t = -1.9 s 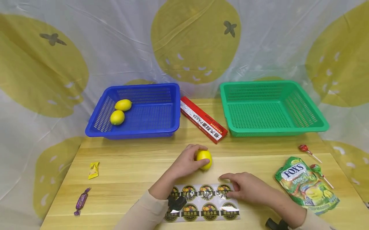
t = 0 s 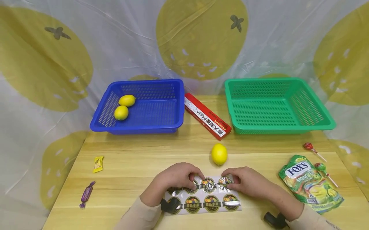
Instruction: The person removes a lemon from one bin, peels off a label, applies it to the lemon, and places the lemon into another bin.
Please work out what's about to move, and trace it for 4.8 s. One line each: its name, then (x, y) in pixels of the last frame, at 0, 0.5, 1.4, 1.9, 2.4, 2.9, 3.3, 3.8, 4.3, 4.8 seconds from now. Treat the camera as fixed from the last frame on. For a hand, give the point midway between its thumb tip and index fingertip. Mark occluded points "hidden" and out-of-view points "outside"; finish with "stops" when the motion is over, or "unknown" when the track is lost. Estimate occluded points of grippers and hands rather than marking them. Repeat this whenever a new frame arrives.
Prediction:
round black and gold sticker: (225, 183) (225, 184) (224, 176) (217, 161) (217, 156) (224, 150) (225, 150) (222, 149) (219, 150) (219, 149)
left hand: (196, 186) (196, 185) (197, 186) (208, 167) (206, 161) (213, 152) (214, 150) (212, 151) stops
right hand: (221, 183) (221, 183) (227, 179) (219, 168) (220, 160) (227, 153) (228, 152) (225, 153) (222, 152) (222, 151)

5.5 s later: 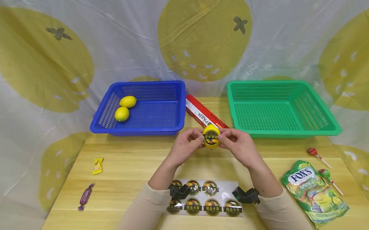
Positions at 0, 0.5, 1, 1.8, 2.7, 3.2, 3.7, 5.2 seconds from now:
yellow lemon: (211, 137) (210, 136) (216, 141) (206, 144) (212, 145) (215, 140) (212, 143) (208, 142)
round black and gold sticker: (211, 137) (210, 137) (214, 141) (206, 145) (211, 145) (215, 140) (210, 143) (207, 141)
left hand: (200, 139) (201, 137) (203, 142) (207, 136) (205, 137) (206, 143) (211, 146) (205, 144)
right hand: (216, 140) (215, 135) (210, 134) (207, 136) (211, 132) (209, 134) (210, 136) (259, 130)

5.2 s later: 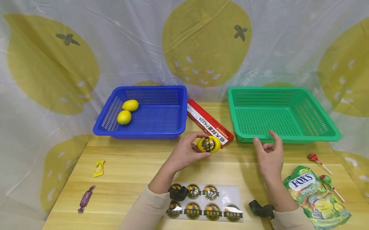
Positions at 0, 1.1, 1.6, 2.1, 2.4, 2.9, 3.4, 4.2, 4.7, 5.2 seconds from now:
yellow lemon: (209, 144) (243, 123) (249, 123) (250, 122) (248, 129) (245, 129) stops
round black and gold sticker: (208, 144) (245, 122) (252, 121) (253, 120) (252, 127) (244, 129) stops
left hand: (206, 147) (240, 123) (247, 121) (248, 121) (248, 120) (221, 132) (170, 124) (121, 112) (123, 114) (122, 116)
right hand: (259, 134) (271, 134) (271, 134) (270, 134) (271, 134) (239, 138) (191, 134) (175, 121) stops

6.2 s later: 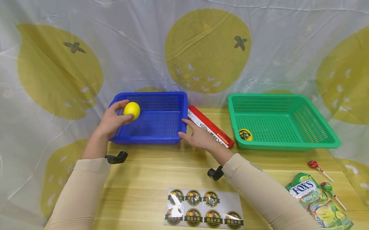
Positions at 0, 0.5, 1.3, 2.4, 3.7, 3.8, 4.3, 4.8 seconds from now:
yellow lemon: (131, 111) (152, 131) (201, 167) (205, 166) stops
round black and gold sticker: (211, 199) (211, 199) (211, 199) (210, 199) (212, 200) (212, 200) (210, 185) (209, 170)
left hand: (127, 108) (149, 129) (199, 168) (202, 164) (189, 200) (190, 200) (197, 197) (200, 177)
right hand: (176, 126) (177, 132) (211, 193) (208, 199) (211, 197) (211, 196) (213, 187) (211, 176)

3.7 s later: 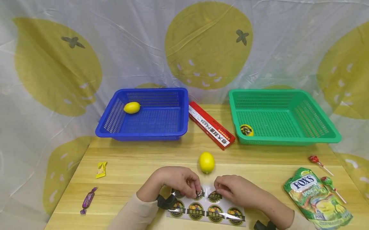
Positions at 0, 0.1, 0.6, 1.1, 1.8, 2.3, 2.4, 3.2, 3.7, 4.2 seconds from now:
yellow lemon: (206, 162) (206, 162) (206, 162) (206, 162) (206, 162) (206, 162) (206, 164) (206, 156) (207, 148) (207, 147)
round black and gold sticker: (214, 196) (215, 196) (213, 181) (211, 166) (207, 151) (207, 156) (206, 156) (206, 155) (207, 149) (207, 149)
left hand: (192, 197) (193, 196) (200, 193) (203, 173) (198, 153) (198, 159) (197, 159) (197, 157) (197, 152) (197, 152)
right hand: (214, 193) (214, 193) (216, 183) (213, 172) (210, 154) (209, 159) (209, 160) (209, 156) (211, 152) (210, 152)

